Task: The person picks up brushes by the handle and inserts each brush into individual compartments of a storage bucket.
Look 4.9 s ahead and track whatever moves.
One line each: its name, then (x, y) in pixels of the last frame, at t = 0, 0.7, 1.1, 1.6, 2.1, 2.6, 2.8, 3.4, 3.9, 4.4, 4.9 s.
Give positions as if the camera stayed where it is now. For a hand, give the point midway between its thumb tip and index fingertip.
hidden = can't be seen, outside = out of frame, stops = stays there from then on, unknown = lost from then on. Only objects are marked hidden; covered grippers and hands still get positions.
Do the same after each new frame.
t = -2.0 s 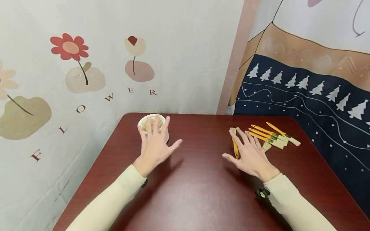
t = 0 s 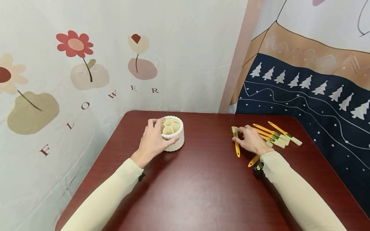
white ribbed storage bucket with compartments: (172, 133) (187, 139) (195, 141) (200, 142) stops
yellow-handled paintbrush: (236, 142) (237, 141) (237, 140) (236, 140) (236, 139) (234, 138) (233, 137) (230, 135) (228, 134) (223, 132) (219, 130)
left hand: (167, 128) (182, 135) (191, 138) (196, 139) stops
right hand: (230, 135) (229, 136) (228, 135) (226, 134) (225, 134) (224, 132) (224, 131) (220, 130) (219, 130) (216, 129) (211, 129)

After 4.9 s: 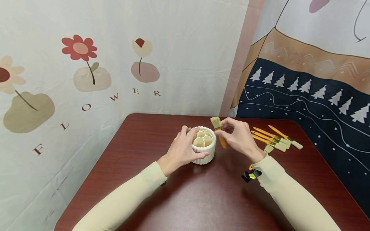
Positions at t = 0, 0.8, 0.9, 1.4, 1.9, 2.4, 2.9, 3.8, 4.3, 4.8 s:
yellow-handled paintbrush: (220, 132) (216, 131) (216, 130) (213, 130) (212, 131) (210, 134) (209, 137) (208, 140) stops
right hand: (212, 131) (209, 130) (208, 130) (206, 130) (204, 130) (204, 134) (203, 137) (203, 142) stops

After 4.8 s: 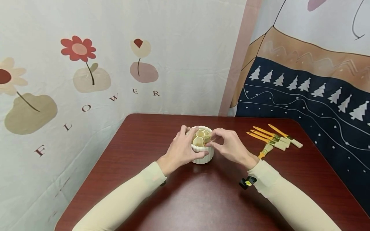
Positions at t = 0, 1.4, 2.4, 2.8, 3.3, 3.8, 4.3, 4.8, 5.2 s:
yellow-handled paintbrush: (260, 157) (260, 157) (260, 157) (260, 157) (261, 156) (261, 155) (261, 155) (260, 154) (257, 149)
right hand: (202, 144) (213, 143) (240, 149) (252, 150) (259, 151) (257, 153) (258, 155) (258, 155) (257, 151)

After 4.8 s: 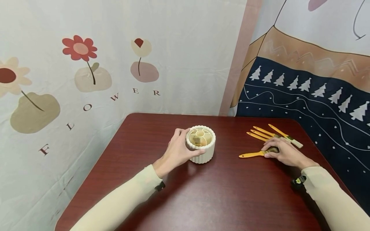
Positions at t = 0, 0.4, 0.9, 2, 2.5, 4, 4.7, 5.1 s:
yellow-handled paintbrush: (260, 153) (257, 149) (253, 145) (244, 138) (242, 136) (228, 129) (220, 133) (215, 134)
right hand: (258, 154) (257, 151) (252, 146) (243, 137) (240, 134) (227, 129) (217, 135) (213, 136)

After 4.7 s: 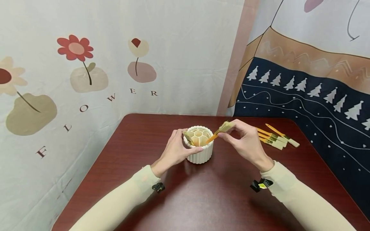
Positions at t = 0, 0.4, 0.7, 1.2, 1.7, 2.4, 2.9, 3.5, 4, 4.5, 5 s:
yellow-handled paintbrush: (219, 133) (214, 134) (211, 137) (208, 137) (206, 139) (204, 139) (203, 141) (203, 140) (203, 141) (197, 140) (197, 140)
right hand: (216, 135) (212, 136) (210, 137) (207, 138) (204, 140) (200, 145) (200, 146) (200, 145) (202, 144) (207, 144) (211, 144)

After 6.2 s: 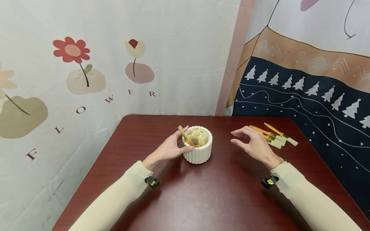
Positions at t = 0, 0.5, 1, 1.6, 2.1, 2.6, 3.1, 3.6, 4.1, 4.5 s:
right hand: (227, 138) (234, 137) (242, 137) (252, 138) (258, 140) (260, 142) stops

